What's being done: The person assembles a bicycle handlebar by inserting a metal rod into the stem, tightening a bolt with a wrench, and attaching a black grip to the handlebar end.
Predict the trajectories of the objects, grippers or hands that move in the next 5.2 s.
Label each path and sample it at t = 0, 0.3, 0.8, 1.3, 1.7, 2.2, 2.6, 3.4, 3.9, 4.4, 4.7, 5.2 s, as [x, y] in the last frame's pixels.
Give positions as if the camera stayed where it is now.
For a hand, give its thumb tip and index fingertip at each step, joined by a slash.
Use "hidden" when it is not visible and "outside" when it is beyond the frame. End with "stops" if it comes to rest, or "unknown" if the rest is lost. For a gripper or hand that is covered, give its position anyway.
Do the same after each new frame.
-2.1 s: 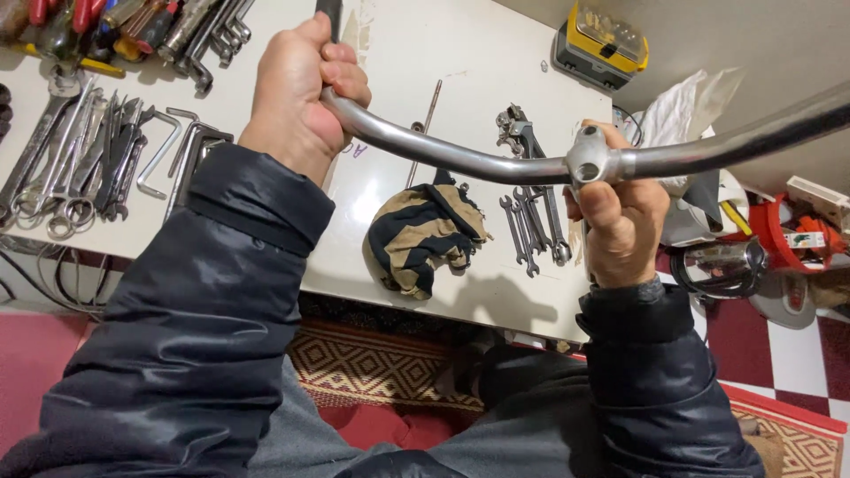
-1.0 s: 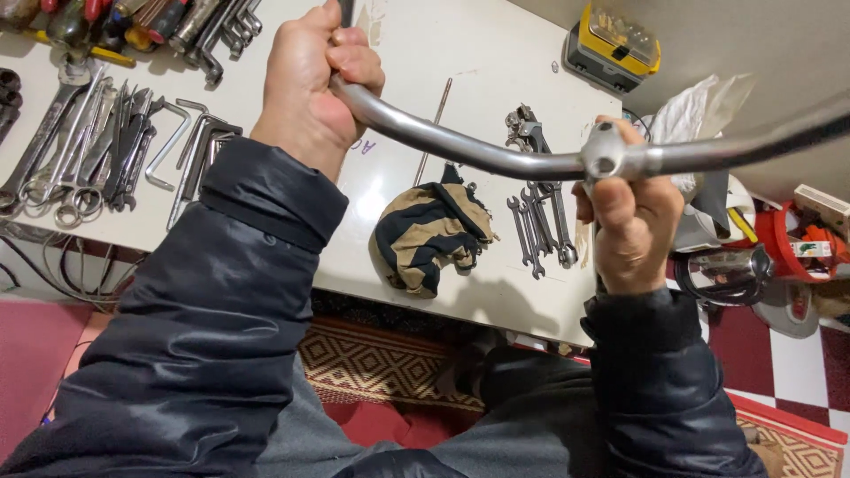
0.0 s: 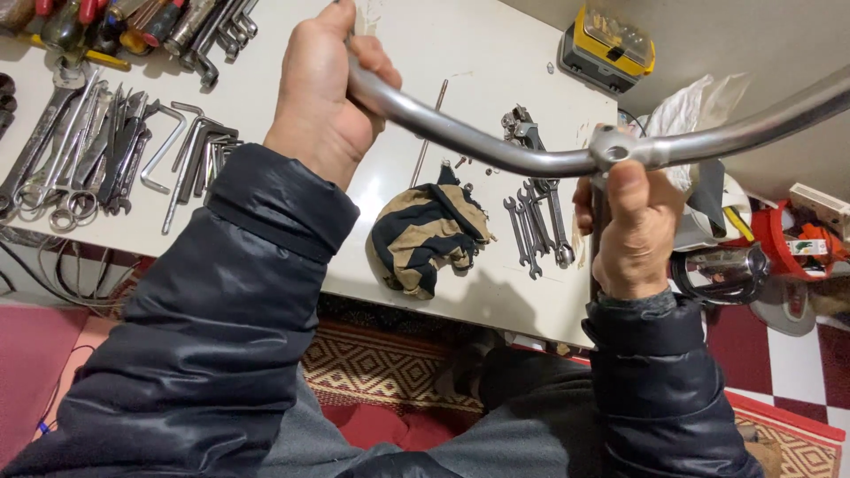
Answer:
silver bicycle handlebar with stem: [588, 161] [568, 162] [582, 163] [603, 158] [603, 165] [579, 180] [586, 176] [579, 185] [592, 194] [591, 193] [602, 185] [607, 203]
left hand: outside/[351, 20] outside/[327, 23] outside/[349, 25] [431, 29]/[378, 59] [441, 34]/[332, 74] [461, 213]/[404, 176] [485, 212]/[390, 173] [477, 203]/[389, 165] [489, 216]/[401, 177] [497, 217]/[412, 176] [506, 216]/[422, 176] [509, 224]/[427, 179]
right hand: [627, 165]/[594, 149] [598, 186]/[588, 129] [612, 170]/[597, 132] [657, 155]/[593, 139] [660, 167]/[571, 146] [632, 175]/[570, 161] [631, 180]/[584, 150] [615, 187]/[568, 172] [632, 204]/[582, 167] [628, 195]/[582, 170] [638, 187]/[590, 176] [642, 211]/[602, 166]

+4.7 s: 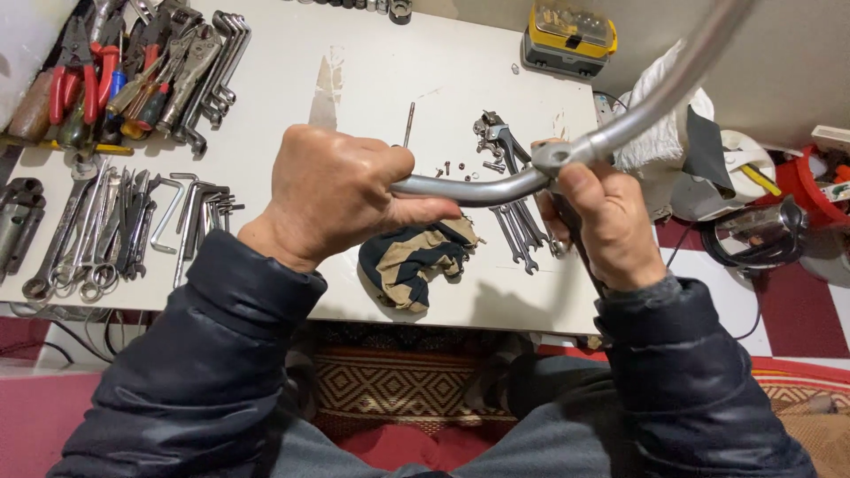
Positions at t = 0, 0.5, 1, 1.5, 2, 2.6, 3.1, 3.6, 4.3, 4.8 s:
silver bicycle handlebar with stem: [537, 177] [546, 191] [545, 195] [551, 192] [555, 202] [559, 204] [559, 194] [587, 200] [544, 188] [527, 206]
left hand: [455, 222]/[371, 201] [458, 229]/[375, 203] [455, 234]/[375, 206] [470, 230]/[386, 201] [462, 234]/[379, 206] [472, 232]/[392, 205] [477, 208]/[403, 179] [351, 103]/[319, 159] [343, 57]/[332, 59] [335, 116]/[338, 110]
right hand: [565, 172]/[534, 169] [573, 194]/[545, 157] [571, 200]/[538, 171] [582, 189]/[544, 160] [575, 212]/[549, 160] [585, 211]/[555, 163] [589, 201]/[554, 163] [623, 206]/[568, 141] [576, 193]/[538, 150] [531, 231]/[525, 162]

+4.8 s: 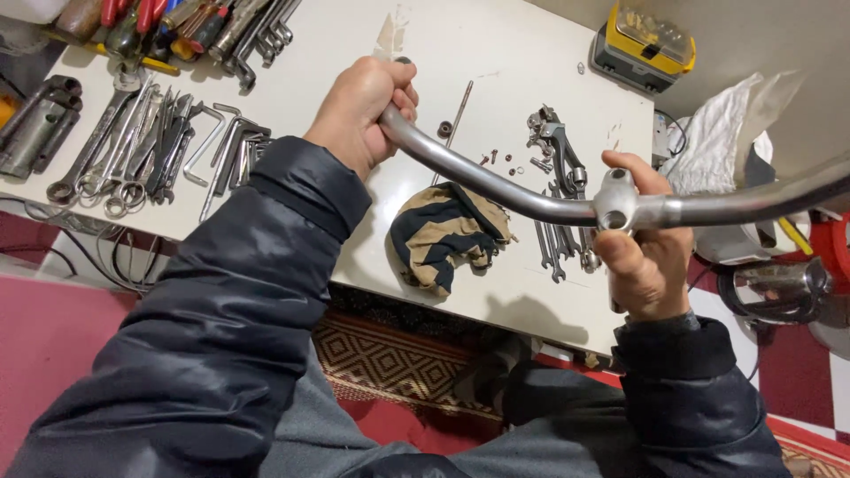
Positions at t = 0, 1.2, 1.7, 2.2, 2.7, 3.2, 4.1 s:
silver bicycle handlebar with stem: [595, 212] [606, 234] [612, 225] [626, 214] [640, 192] [638, 204] [612, 215]
left hand: [407, 75]/[410, 69] [434, 54]/[431, 61] [430, 61]/[428, 64] [427, 39]/[426, 56] [483, 23]/[454, 5] [486, 25]/[426, 109] outside/[394, 88]
right hand: [605, 239]/[606, 165] [615, 261]/[639, 174] [623, 246]/[632, 179] [633, 232]/[640, 170] [674, 192]/[625, 173] [682, 203]/[611, 169] [656, 206]/[574, 178]

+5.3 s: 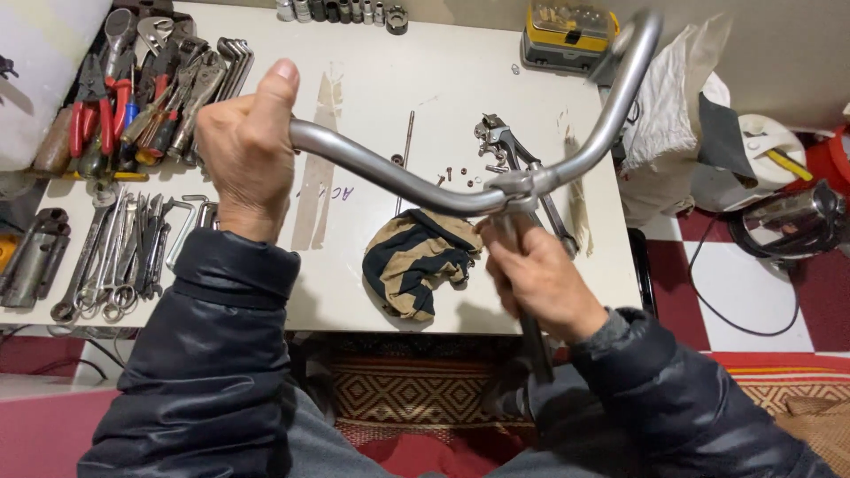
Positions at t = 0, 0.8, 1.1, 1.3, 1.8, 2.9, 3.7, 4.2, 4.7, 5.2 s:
silver bicycle handlebar with stem: [502, 197] [487, 202] [493, 184] [485, 182] [506, 195] [496, 213] [504, 209] [522, 215] [513, 211] [524, 217]
left hand: [279, 63]/[279, 140] [251, 51]/[262, 124] [258, 58]/[256, 132] [250, 53]/[245, 133] [279, 70]/[286, 144] [327, 126]/[327, 122] [316, 94]/[323, 118] [317, 95]/[326, 107] [318, 92]/[323, 112] [339, 104]/[342, 123]
right hand: [488, 242]/[477, 242] [472, 270]/[475, 280] [473, 242]/[486, 251] [483, 227]/[466, 222] [528, 167]/[474, 169] [482, 219]/[484, 187] [486, 218]/[502, 182] [506, 233]/[525, 183] [502, 225]/[514, 183] [510, 236]/[530, 183]

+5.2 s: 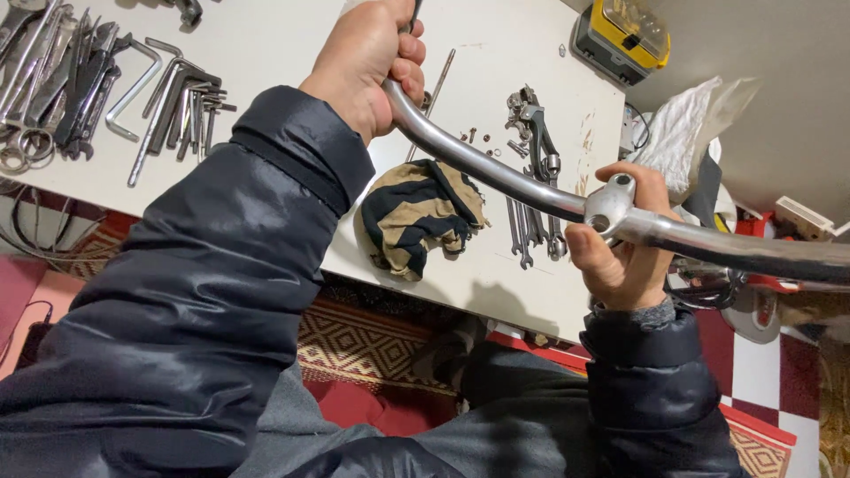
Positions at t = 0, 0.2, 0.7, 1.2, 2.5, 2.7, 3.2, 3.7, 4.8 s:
silver bicycle handlebar with stem: [587, 212] [579, 230] [583, 229] [583, 234] [433, 182] [412, 244] [377, 257] [375, 263] [381, 246]
left hand: [416, 1]/[410, 27] [420, 2]/[418, 36] [425, 5]/[424, 31] [434, 4]/[427, 26] unknown
right hand: [578, 230]/[598, 179] [566, 244]/[597, 183] [571, 251]/[594, 185] [572, 257]/[598, 188] [406, 198]/[465, 157] [428, 225]/[440, 171] [418, 246]/[408, 216] [411, 252]/[409, 213] [417, 234]/[418, 183]

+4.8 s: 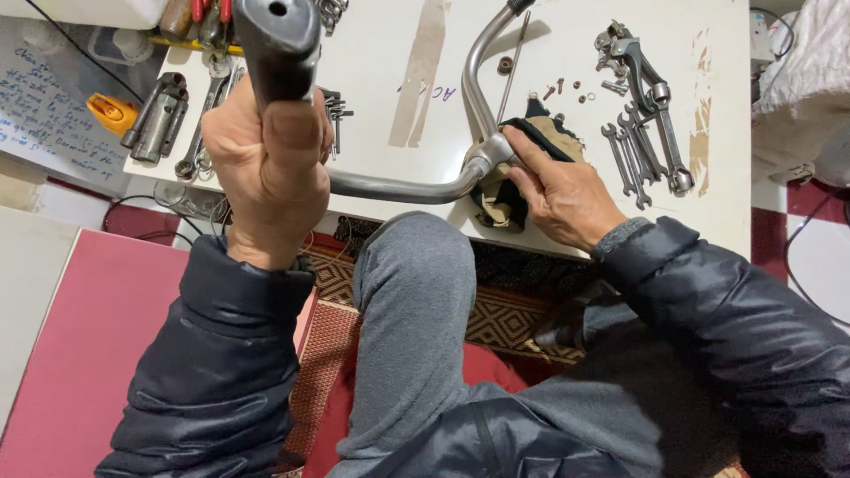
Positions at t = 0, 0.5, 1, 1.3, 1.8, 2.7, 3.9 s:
silver bicycle handlebar with stem: [475, 170] [474, 167] [473, 168] [480, 171] [474, 154] [655, 40] [630, 50]
left hand: [296, 112]/[318, 148] [311, 108]/[315, 130] [267, 90]/[297, 128] [311, 95]/[321, 127] outside/[328, 49] outside/[393, 22] outside/[358, 59]
right hand: [511, 176]/[506, 129] [508, 175]/[503, 129] [503, 180]/[497, 129] [508, 180]/[503, 132] [513, 156]/[506, 110] [698, 94]/[673, 154] [609, 174]/[593, 171]

